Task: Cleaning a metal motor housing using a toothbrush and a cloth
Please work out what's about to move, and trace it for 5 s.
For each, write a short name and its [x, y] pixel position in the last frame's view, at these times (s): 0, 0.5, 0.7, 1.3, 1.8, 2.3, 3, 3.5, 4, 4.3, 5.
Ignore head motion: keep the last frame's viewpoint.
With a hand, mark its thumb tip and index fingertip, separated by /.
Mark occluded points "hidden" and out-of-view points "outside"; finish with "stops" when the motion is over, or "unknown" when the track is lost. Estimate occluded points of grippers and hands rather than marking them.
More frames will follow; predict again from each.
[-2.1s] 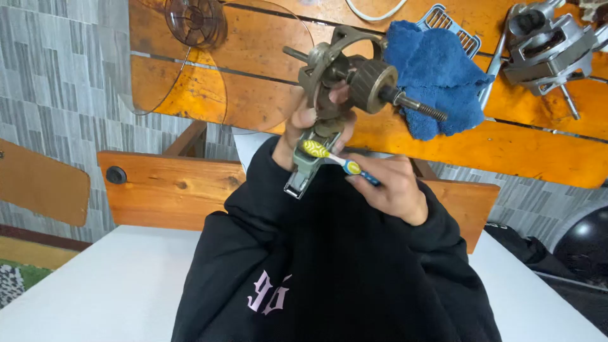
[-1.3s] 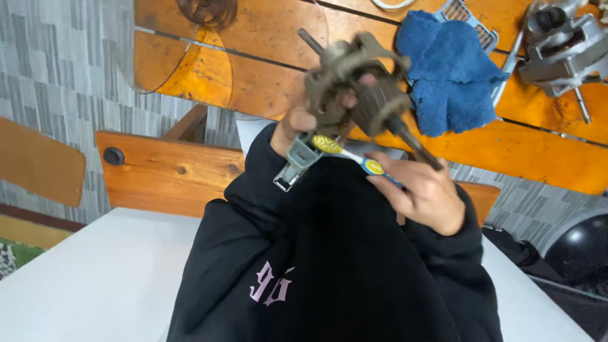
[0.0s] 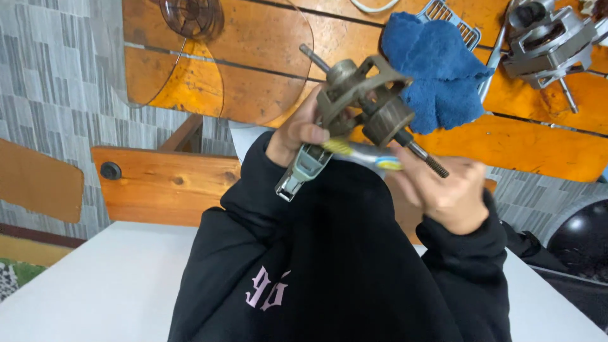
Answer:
metal motor housing with rotor shaft: [353, 99] [344, 98] [343, 95] [338, 93] [336, 96] [333, 96] [337, 119] [342, 93] [349, 96] [353, 102] [353, 95]
blue and yellow toothbrush: [385, 162] [385, 163] [388, 161] [384, 157] [394, 149] [405, 143] [383, 157] [385, 137] [363, 134] [366, 136] [367, 128]
left hand: [336, 141]/[361, 80] [308, 111]/[338, 102] [297, 114]/[311, 117] [295, 104]/[328, 110] [295, 120]/[304, 118] [302, 121]/[328, 89] [306, 172]/[344, 94] [354, 146]/[344, 87] [364, 129]/[348, 84] [369, 139]/[351, 78] [368, 137]/[356, 86]
right hand: [399, 161]/[398, 149] [391, 168]/[387, 147] [394, 171]/[390, 149] [389, 168]/[388, 142] [394, 159]/[393, 134] [407, 142]/[408, 127] [387, 159]/[385, 149] [389, 146]/[384, 123] [362, 139]/[355, 133] [366, 142]/[358, 140] [365, 135]/[360, 131]

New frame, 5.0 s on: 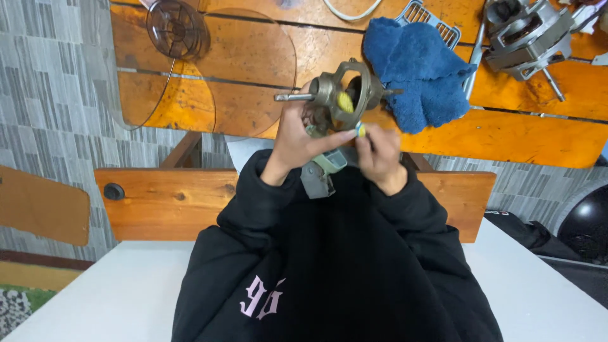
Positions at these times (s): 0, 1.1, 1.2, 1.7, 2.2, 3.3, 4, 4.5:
metal motor housing with rotor shaft: [342, 99] [329, 94] [329, 94] [342, 106] [349, 116] [345, 121] [347, 136] [344, 133]
blue and yellow toothbrush: [360, 129] [355, 127] [352, 133] [379, 130] [382, 135] [409, 127] stops
left hand: [360, 138]/[344, 89] [334, 130]/[329, 96] [338, 132]/[331, 96] [360, 148]/[347, 95] [363, 154]/[354, 82] [345, 162]/[343, 116] [340, 174]/[347, 133] [338, 169]/[341, 132]
right hand: [358, 136]/[353, 132] [354, 133]/[353, 134] [351, 138]/[353, 143] [378, 138]/[373, 137] [380, 142]/[384, 134] [404, 130]/[413, 123] [403, 133]/[411, 115] [404, 132]/[411, 114]

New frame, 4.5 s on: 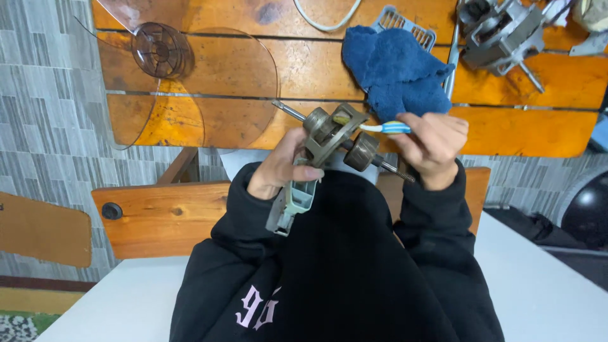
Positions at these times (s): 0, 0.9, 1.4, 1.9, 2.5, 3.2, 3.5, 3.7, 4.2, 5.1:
metal motor housing with rotor shaft: [332, 139] [323, 142] [316, 128] [305, 118] [306, 121] [308, 120] [310, 125] [314, 124] [301, 145] [294, 144]
blue and yellow toothbrush: [392, 127] [382, 136] [378, 134] [376, 140] [346, 167] [344, 168] [348, 168] [370, 151] [344, 178] [339, 178]
left hand: [327, 174]/[329, 138] [311, 189]/[319, 144] [320, 170]/[323, 123] [309, 164]/[305, 118] [304, 167]/[313, 127] [305, 165]/[314, 124] [310, 171]/[318, 127] [313, 172]/[321, 128] [291, 193]/[306, 129] [299, 197]/[310, 123]
right hand: [388, 133]/[395, 116] [372, 138]/[377, 132] [375, 134]/[380, 141] [377, 145]/[385, 143] [348, 173]/[349, 174] [344, 173]/[353, 180] [349, 171]/[350, 177] [377, 156]/[378, 165] [342, 181]/[348, 176] [341, 183]/[344, 173]

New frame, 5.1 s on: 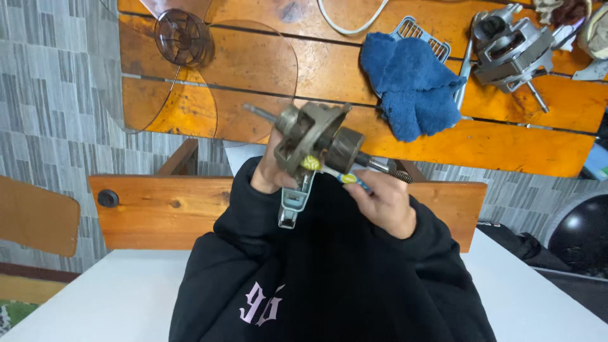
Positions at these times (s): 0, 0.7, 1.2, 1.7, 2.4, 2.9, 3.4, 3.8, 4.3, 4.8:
metal motor housing with rotor shaft: [311, 140] [326, 124] [317, 91] [320, 99] [324, 124] [344, 150] [341, 142] [336, 130] [337, 112] [337, 109]
blue and yellow toothbrush: [348, 178] [361, 151] [476, 29] [449, 38] stops
blue cloth: [411, 84] [411, 84] [411, 84] [411, 84] [399, 103] [397, 143] [388, 149] [401, 111] [394, 101] [413, 94]
left hand: [311, 192]/[327, 121] [338, 172]/[329, 107] [328, 122]/[319, 103] [325, 125]/[327, 105] [339, 167]/[334, 99] [352, 186]/[349, 110] [349, 178]/[345, 103] [342, 162]/[345, 113] [357, 144]/[339, 90] [352, 135]/[336, 93]
right hand: [348, 184]/[351, 174] [362, 158]/[366, 168] [477, 48]/[477, 57] [396, 102]/[422, 81] [405, 136]/[414, 113] [403, 111]/[369, 107] [403, 121]/[393, 102] [403, 136]/[403, 142] [415, 91]/[416, 114] [443, 328]/[422, 317]

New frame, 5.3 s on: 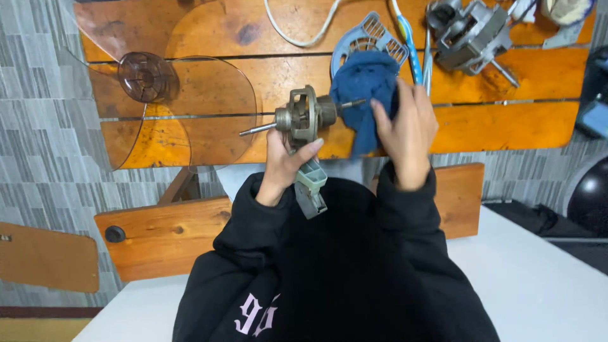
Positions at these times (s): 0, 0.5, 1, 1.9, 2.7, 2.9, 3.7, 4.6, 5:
metal motor housing with rotor shaft: [304, 118] [305, 121] [306, 120] [314, 135] [318, 141] [309, 133] [305, 134] [319, 143] [320, 143]
blue cloth: [364, 93] [363, 98] [357, 104] [360, 153] [351, 156] [352, 152] [346, 175] [373, 139] [360, 133]
left hand: [321, 142]/[310, 127] [308, 134]/[317, 123] [324, 139]/[321, 132] [326, 163]/[317, 119] [330, 168]/[318, 99] [317, 168]/[314, 106] [314, 165]/[312, 110] [327, 182]/[312, 98] [338, 180]/[315, 95]
right hand: [375, 105]/[401, 84] [381, 95]/[400, 89] [365, 134]/[375, 127] [353, 143]/[348, 142] [343, 150]/[341, 129] [339, 151]/[338, 133] [346, 151]/[351, 144] [342, 153]/[347, 138] [327, 154]/[333, 135]

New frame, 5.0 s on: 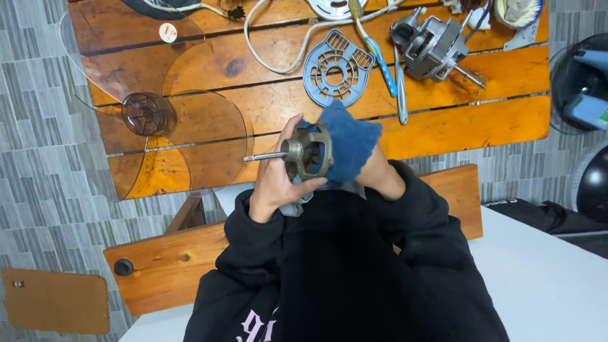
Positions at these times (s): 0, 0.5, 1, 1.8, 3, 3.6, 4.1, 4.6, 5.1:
metal motor housing with rotor shaft: [307, 153] [309, 157] [316, 154] [323, 164] [321, 143] [313, 146] [320, 159] [321, 163] [317, 166]
blue cloth: [348, 143] [347, 148] [353, 146] [372, 148] [356, 147] [351, 148] [361, 161] stops
left hand: [327, 185]/[298, 110] [330, 187]/[300, 110] [337, 183]/[307, 110] [342, 195]/[316, 119] [345, 163]/[305, 111] [341, 165]/[300, 113] [345, 181]/[307, 123] [340, 184]/[316, 129] [337, 190]/[325, 138]
right hand: [318, 165]/[322, 146] [316, 158]/[321, 133] [310, 156]/[318, 125] [323, 151]/[335, 104] [409, 148]/[403, 149] [337, 153]/[339, 145] [364, 164]/[349, 159] [350, 159]/[347, 148] [342, 159]/[343, 149]

